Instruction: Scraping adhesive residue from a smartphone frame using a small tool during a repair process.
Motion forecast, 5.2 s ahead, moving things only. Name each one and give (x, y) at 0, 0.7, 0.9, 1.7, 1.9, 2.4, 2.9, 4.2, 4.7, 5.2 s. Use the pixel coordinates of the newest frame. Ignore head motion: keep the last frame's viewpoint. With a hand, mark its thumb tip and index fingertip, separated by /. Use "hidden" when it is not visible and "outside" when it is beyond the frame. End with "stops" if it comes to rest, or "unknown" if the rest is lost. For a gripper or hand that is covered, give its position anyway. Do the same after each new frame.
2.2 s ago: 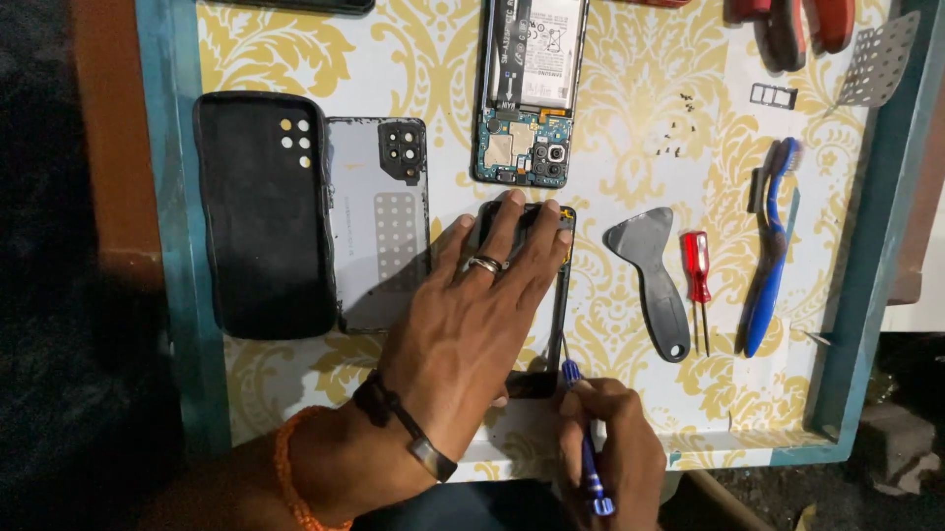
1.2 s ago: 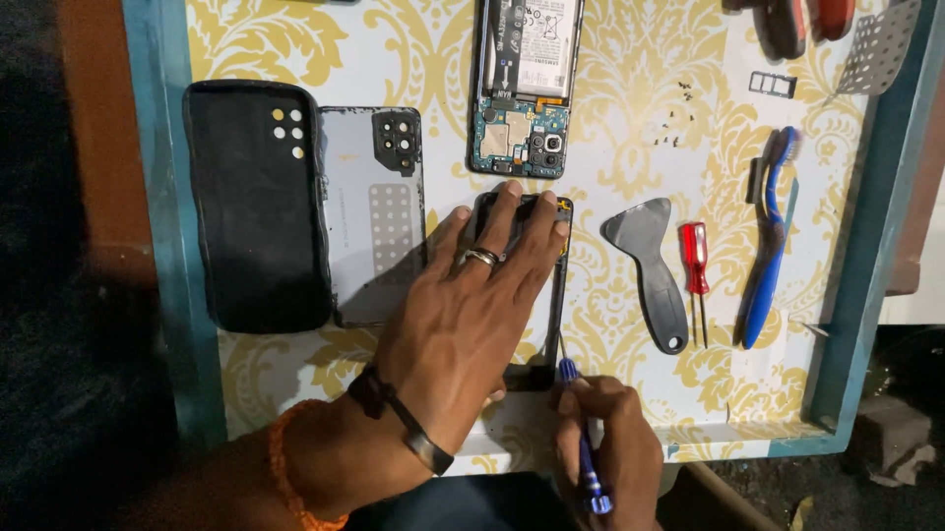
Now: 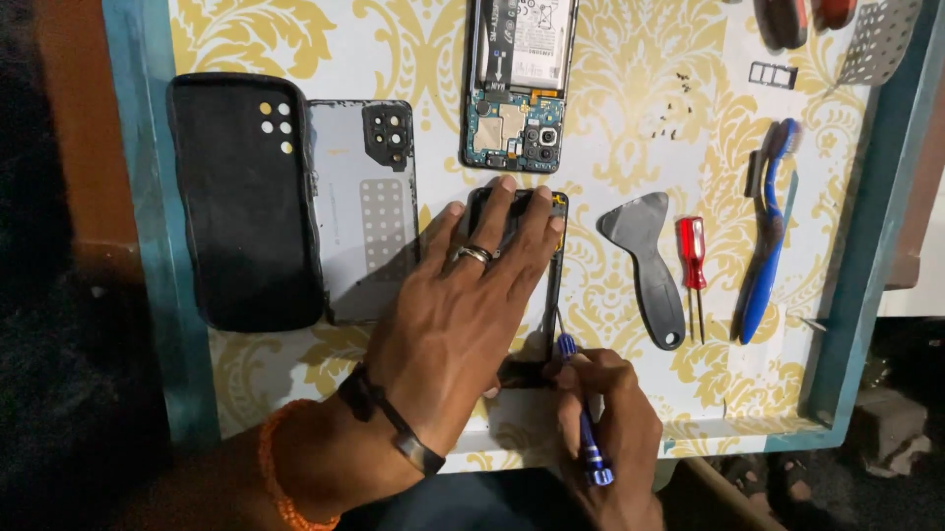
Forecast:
blue precision screwdriver: (583, 412) (579, 416) (579, 398) (578, 419) (579, 387) (583, 397) (581, 365) (595, 380) stops
left hand: (503, 290)/(560, 221) (501, 337)/(557, 224) (481, 373)/(557, 225) (507, 293)/(557, 223) (483, 368)/(558, 227) (486, 373)/(560, 222) (512, 295)/(558, 224) (508, 295)/(565, 224) stops
right hand: (572, 381)/(579, 378) (565, 393)/(575, 379) (564, 372)/(579, 362) (557, 406)/(572, 373) (563, 354)/(566, 384) (570, 369)/(581, 371) (565, 347)/(579, 333) (581, 357)/(591, 346) (571, 376)/(592, 355) (575, 359)/(593, 350)

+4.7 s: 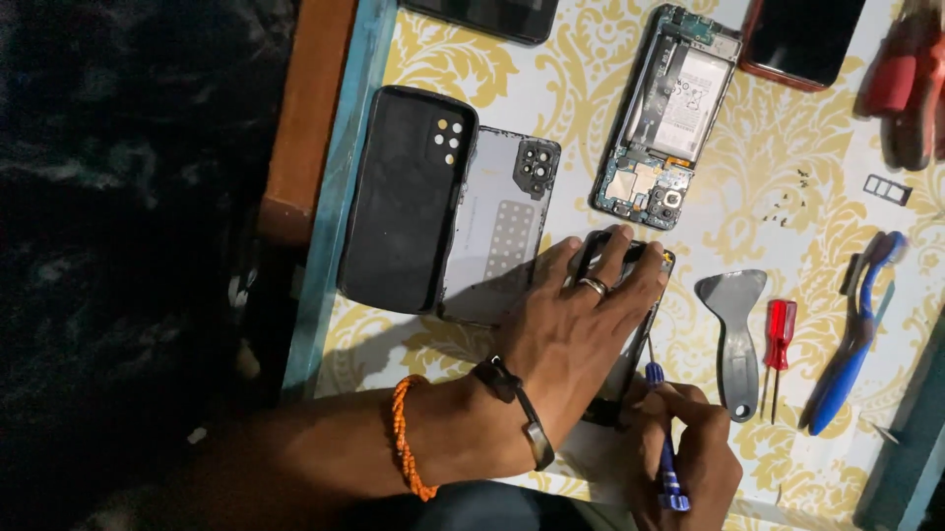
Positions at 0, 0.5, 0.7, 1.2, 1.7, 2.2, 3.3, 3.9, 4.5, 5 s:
blue precision screwdriver: (664, 437) (667, 433) (666, 433) (667, 427) (667, 415) (671, 410) (677, 419) (672, 418) (671, 409) (688, 377)
left hand: (600, 326)/(665, 273) (599, 324)/(667, 273) (601, 325)/(666, 271) (596, 326)/(670, 275) (566, 388)/(677, 276) (581, 345)/(675, 277) (595, 326)/(671, 276) (568, 380)/(676, 273) (563, 419)/(680, 279) (581, 362)/(671, 279)
right hand: (645, 420)/(671, 405) (655, 404)/(673, 400) (654, 406)/(671, 398) (660, 402)/(672, 393) (654, 390)/(668, 383) (663, 379)/(679, 380) (670, 392)/(686, 388) (664, 390)/(671, 393) (657, 382)/(668, 377) (676, 347)/(685, 348)

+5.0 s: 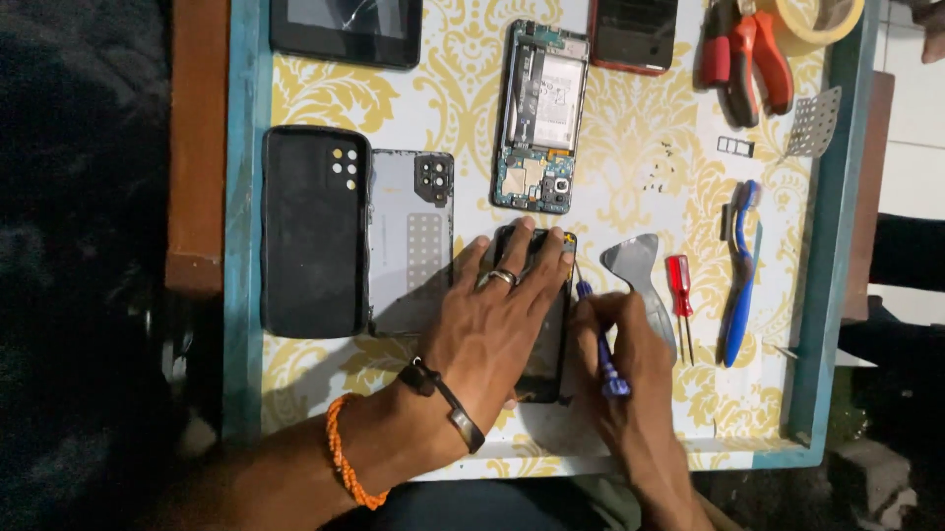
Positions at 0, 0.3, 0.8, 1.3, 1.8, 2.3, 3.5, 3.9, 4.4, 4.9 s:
blue precision screwdriver: (600, 339) (599, 346) (600, 417) (604, 483) (593, 500) (597, 503) (586, 502) (586, 501) (589, 500) (592, 490)
left hand: (515, 349)/(571, 256) (518, 362)/(572, 252) (514, 311)/(572, 253) (501, 313)/(567, 256) (508, 398)/(571, 259) (501, 359)/(570, 264) (517, 411)/(564, 267) (484, 313)/(567, 259) (491, 316)/(568, 261) (494, 311)/(569, 257)
right hand: (583, 316)/(593, 314) (584, 327)/(590, 320) (588, 388)/(597, 389) (590, 451)/(601, 457) (584, 460)/(592, 476) (582, 468)/(591, 462) (577, 468)/(587, 465) (575, 467)/(593, 466) (582, 463)/(591, 470) (574, 450)/(583, 462)

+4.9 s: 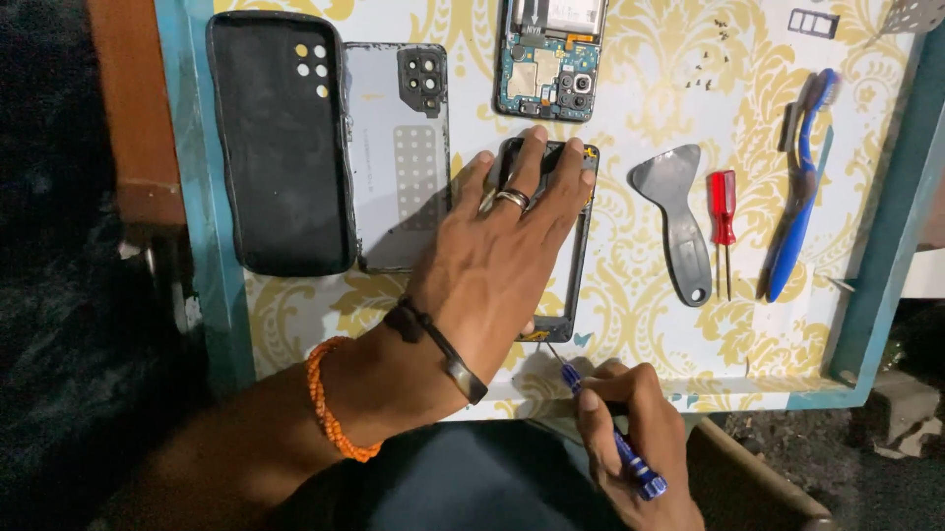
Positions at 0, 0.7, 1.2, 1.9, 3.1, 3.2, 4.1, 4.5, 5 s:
blue precision screwdriver: (610, 431) (565, 412) (563, 407) (560, 399) (566, 360) (567, 358) (642, 258) (680, 189) (616, 239)
left hand: (503, 240)/(591, 173) (505, 238)/(591, 172) (547, 215)/(575, 175) (519, 446)/(512, 390) (547, 442)/(530, 362) (545, 442)/(529, 363) (553, 440)/(541, 339) (611, 441)/(672, 328) (606, 408)/(674, 308)
right hand: (591, 391)/(601, 402) (536, 381)/(547, 383) (539, 378)/(542, 375) (528, 374)/(530, 373) (521, 364)/(529, 354) (521, 357)/(531, 354) (591, 242)/(605, 234) (614, 165)/(622, 140) (553, 236)/(555, 231)

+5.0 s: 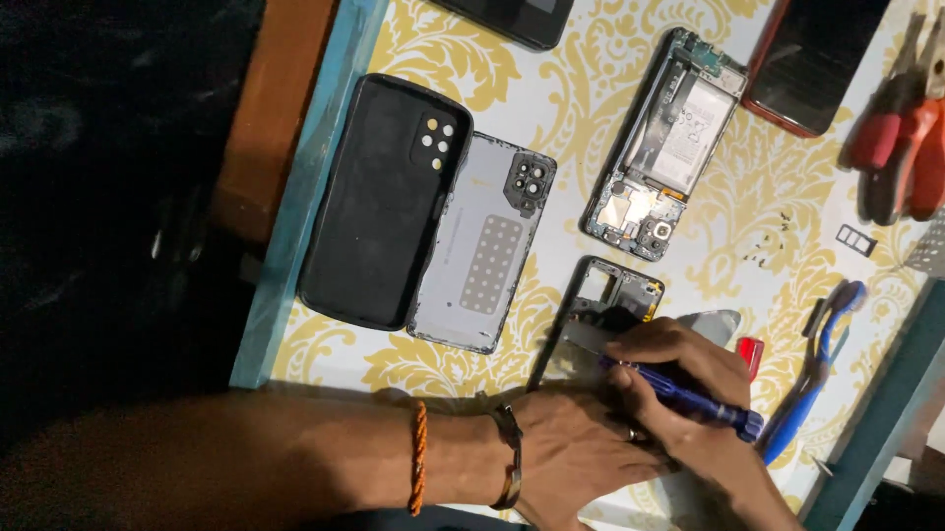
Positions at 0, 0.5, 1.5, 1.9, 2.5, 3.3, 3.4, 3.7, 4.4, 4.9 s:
blue precision screwdriver: (678, 394) (666, 388) (661, 369) (660, 369) (663, 377) (669, 389) (665, 392) (679, 357) (686, 332) (698, 336)
left hand: outside/(693, 457) (630, 469)/(677, 451) unknown
right hand: (617, 368)/(616, 362) (604, 364)/(606, 356) (605, 347)/(601, 337) (602, 350)/(604, 346) (613, 355)/(609, 348) (610, 364)/(610, 362) (609, 367)/(608, 367) (622, 326)/(621, 324) (640, 296)/(641, 290) (653, 295)/(657, 295)

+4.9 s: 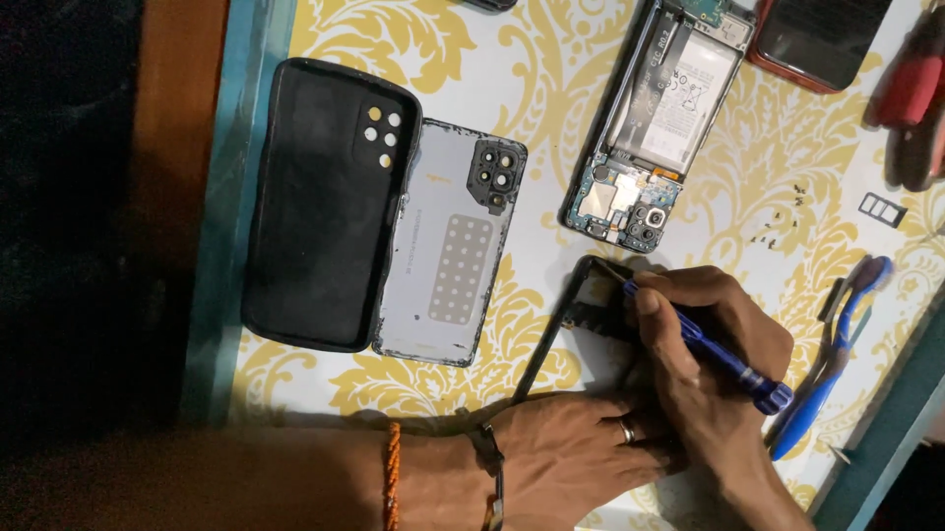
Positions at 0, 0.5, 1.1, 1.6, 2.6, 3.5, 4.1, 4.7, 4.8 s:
blue precision screwdriver: (698, 341) (877, 336) (814, 385) (734, 378) (701, 361) (715, 372) (691, 364) stops
black smartphone mid-frame: (591, 361) (596, 354) (591, 400) (579, 400) stops
left hand: (628, 480)/(678, 464) (702, 469)/(727, 431) (654, 413)/(658, 353) (642, 405)/(643, 351) (618, 421)/(630, 359) (614, 424)/(635, 357) (603, 425)/(632, 366) (602, 434)/(633, 372) (596, 440)/(635, 374)
right hand: (646, 295)/(651, 294) (844, 285)/(832, 283) (745, 360)/(749, 331) (674, 359)/(680, 342) (644, 354)/(649, 331) (654, 352)/(660, 338) (634, 348)/(638, 336) stops

